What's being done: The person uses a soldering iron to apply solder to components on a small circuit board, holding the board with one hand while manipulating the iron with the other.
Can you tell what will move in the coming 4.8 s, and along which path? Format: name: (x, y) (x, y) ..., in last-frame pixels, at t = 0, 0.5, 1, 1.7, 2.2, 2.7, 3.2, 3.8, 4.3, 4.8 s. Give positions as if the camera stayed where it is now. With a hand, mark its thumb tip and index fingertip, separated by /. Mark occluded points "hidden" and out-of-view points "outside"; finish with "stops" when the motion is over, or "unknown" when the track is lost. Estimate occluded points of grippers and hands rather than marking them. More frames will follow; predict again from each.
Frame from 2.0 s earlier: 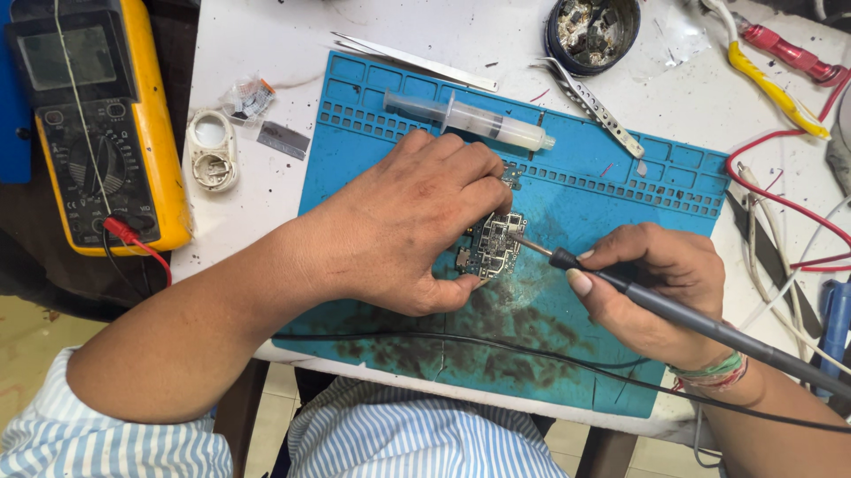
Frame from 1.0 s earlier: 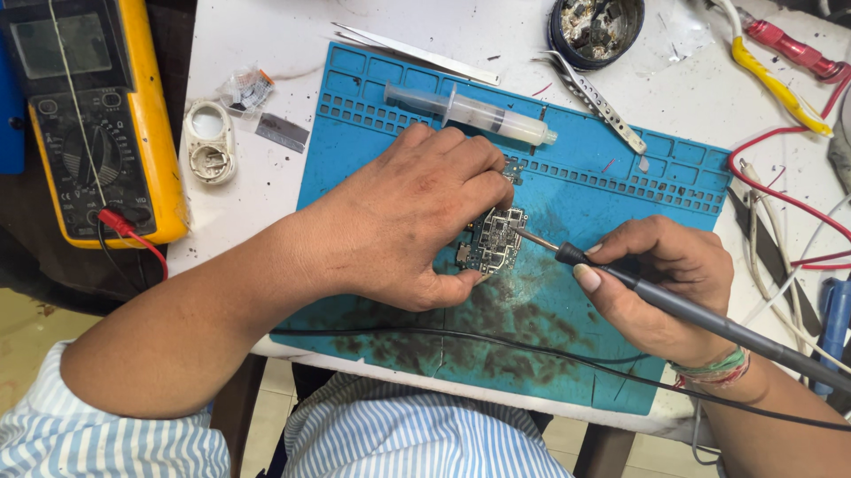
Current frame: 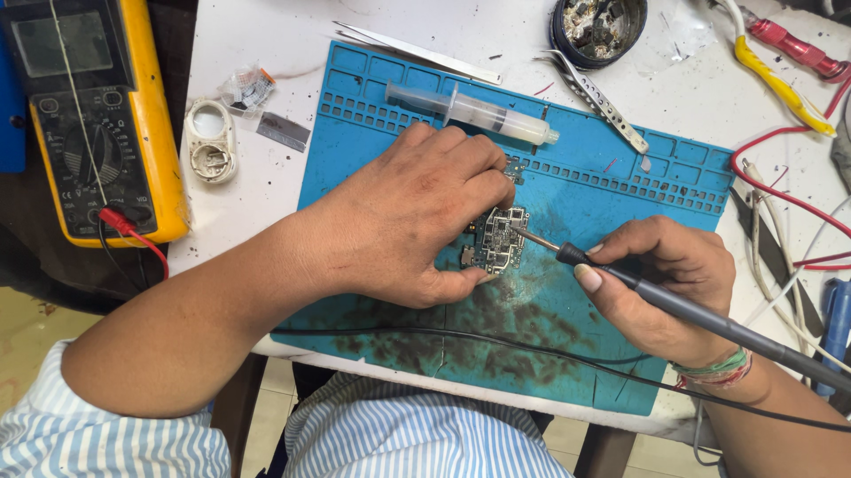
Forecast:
grey soldering iron: (681, 307) (685, 309) (685, 308) (683, 308) (673, 317) (671, 317) stops
small circuit board with silver shield frames: (497, 240) (498, 243) (504, 242) (504, 251) (507, 253) stops
left hand: (471, 277)/(499, 194) (452, 286)/(513, 194) (472, 285)/(506, 188) (467, 286)/(501, 199) (475, 275)/(501, 209) (475, 275)/(501, 210) (476, 274)/(499, 210) stops
right hand: (591, 271)/(604, 259) (595, 270)/(609, 262) (594, 269)/(611, 262) (594, 274)/(609, 263) (581, 278)/(599, 271) stops

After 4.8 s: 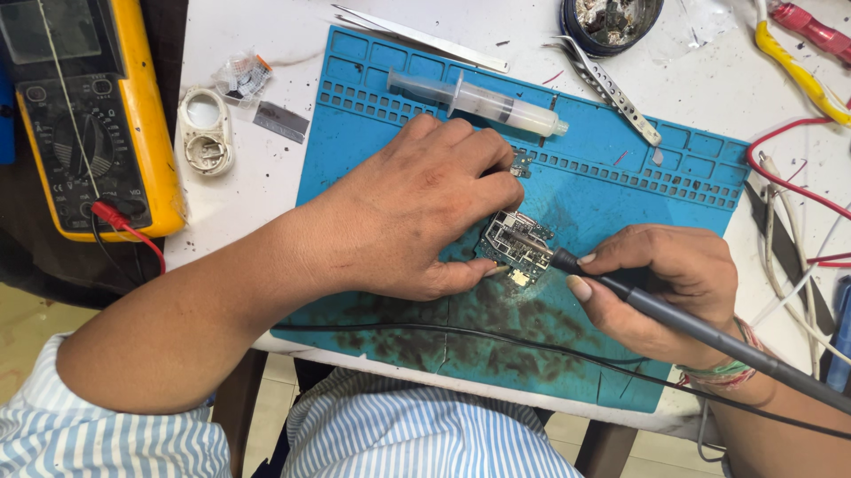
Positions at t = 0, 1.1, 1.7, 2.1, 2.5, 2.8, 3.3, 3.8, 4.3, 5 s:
grey soldering iron: (672, 316) (675, 315) (672, 314) (673, 315) (672, 316) (677, 316) (698, 310) (737, 284) (769, 263) (766, 265)
small circuit board with silver shield frames: (516, 244) (517, 244) (516, 245) (517, 245) (514, 245) (515, 243) (515, 243) (511, 247) (503, 249) (496, 240)
left hand: (484, 270)/(503, 201) (484, 269)/(504, 200) (483, 271)/(505, 200) (482, 269)/(504, 200) (482, 269)/(504, 201) (481, 270)/(503, 200) (484, 271)/(504, 197) (479, 272)/(502, 200) (457, 263)/(512, 201) (460, 280)/(506, 192)
right hand: (580, 278)/(599, 267) (582, 275)/(601, 264) (580, 277)/(598, 265) (581, 277)/(599, 266) (581, 274)/(596, 266) (586, 276)/(602, 266) (604, 271)/(618, 259) (659, 243)/(667, 238) (712, 213)/(699, 217) (710, 213)/(703, 216)

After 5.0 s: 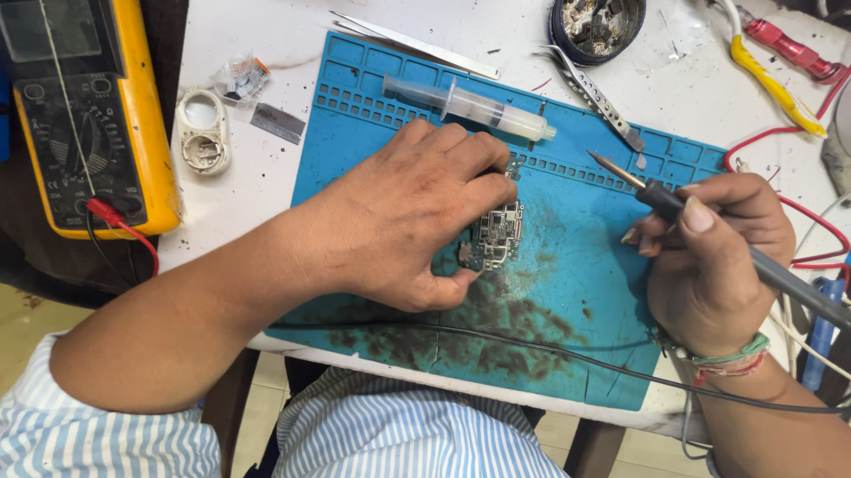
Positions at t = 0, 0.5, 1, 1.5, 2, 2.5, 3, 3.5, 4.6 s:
grey soldering iron: (755, 259) (746, 269) (687, 297) (664, 303) stops
right hand: (701, 209)/(694, 212) (682, 224)/(685, 223) (599, 261)/(615, 251) (576, 267)/(591, 256) stops

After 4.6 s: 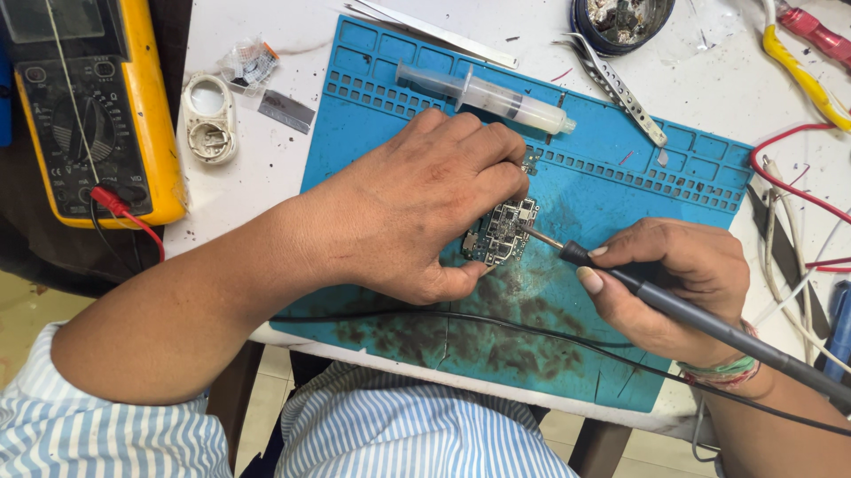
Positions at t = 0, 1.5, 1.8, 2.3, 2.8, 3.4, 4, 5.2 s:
grey soldering iron: (681, 311) (679, 312) (680, 313) (680, 312) (681, 311) (715, 300) (722, 291) (682, 309)
left hand: (468, 269)/(512, 183) (471, 270)/(513, 181) (471, 270)/(514, 181) (471, 270)/(513, 182) (470, 270)/(511, 183) (481, 274)/(518, 167) (468, 265)/(516, 183) (470, 262)/(511, 182)
right hand: (590, 271)/(607, 259) (589, 273)/(602, 260) (588, 276)/(599, 263) (588, 276)/(599, 262) (588, 271)/(602, 259) (624, 260)/(638, 254) (629, 260)/(640, 253) (589, 281)/(599, 265)

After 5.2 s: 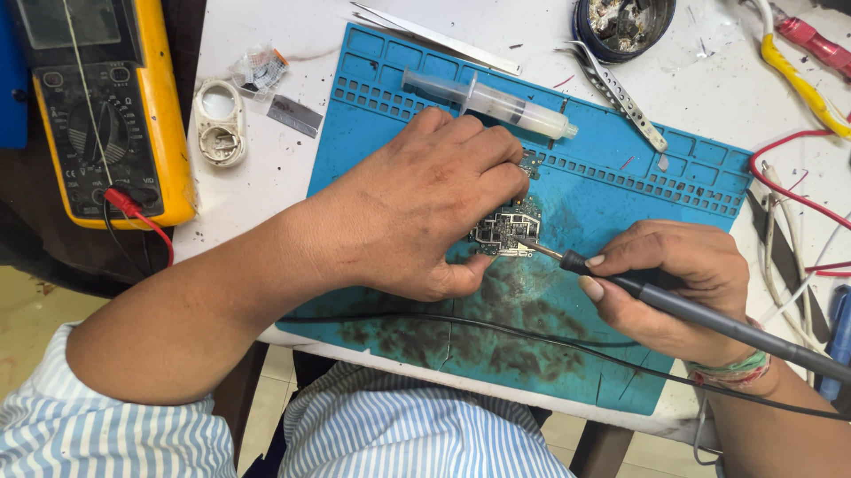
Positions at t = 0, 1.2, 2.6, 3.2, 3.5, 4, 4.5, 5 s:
grey soldering iron: (685, 309) (685, 311) (688, 310) (689, 312) (690, 312) (709, 306) (711, 308) (686, 310)
left hand: (473, 263)/(514, 183) (472, 261)/(514, 180) (473, 262)/(514, 180) (475, 263)/(517, 181) (476, 263)/(516, 182) (485, 267)/(513, 176) (484, 283)/(490, 196) (480, 279)/(508, 184)
right hand: (592, 282)/(601, 266) (593, 281)/(603, 266) (597, 279)/(607, 265) (597, 279)/(608, 268) (598, 279)/(610, 268) (619, 270)/(630, 264) (623, 271)/(636, 265) (595, 271)/(612, 262)

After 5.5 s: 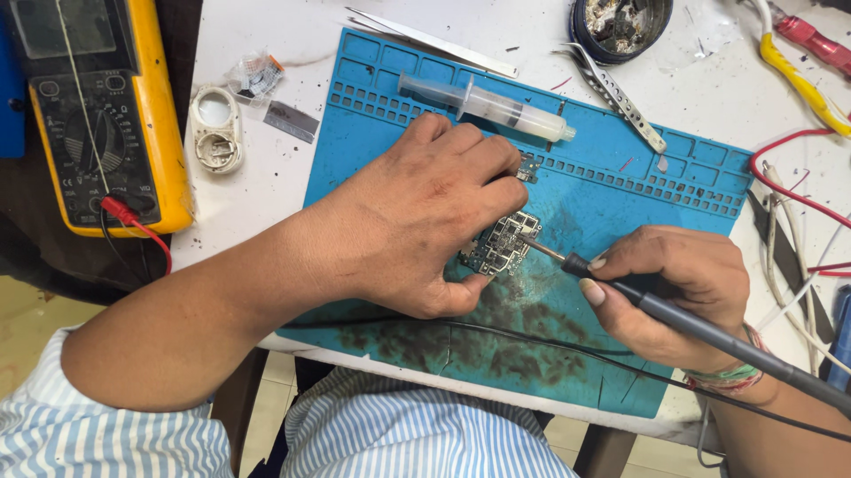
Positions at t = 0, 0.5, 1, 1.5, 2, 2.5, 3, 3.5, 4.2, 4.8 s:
grey soldering iron: (683, 321) (694, 325) (755, 269) (690, 326) stops
right hand: (592, 278)/(609, 268) (602, 279)/(617, 270) (680, 234)/(685, 226) (597, 283)/(614, 272) (596, 281)/(616, 270) stops

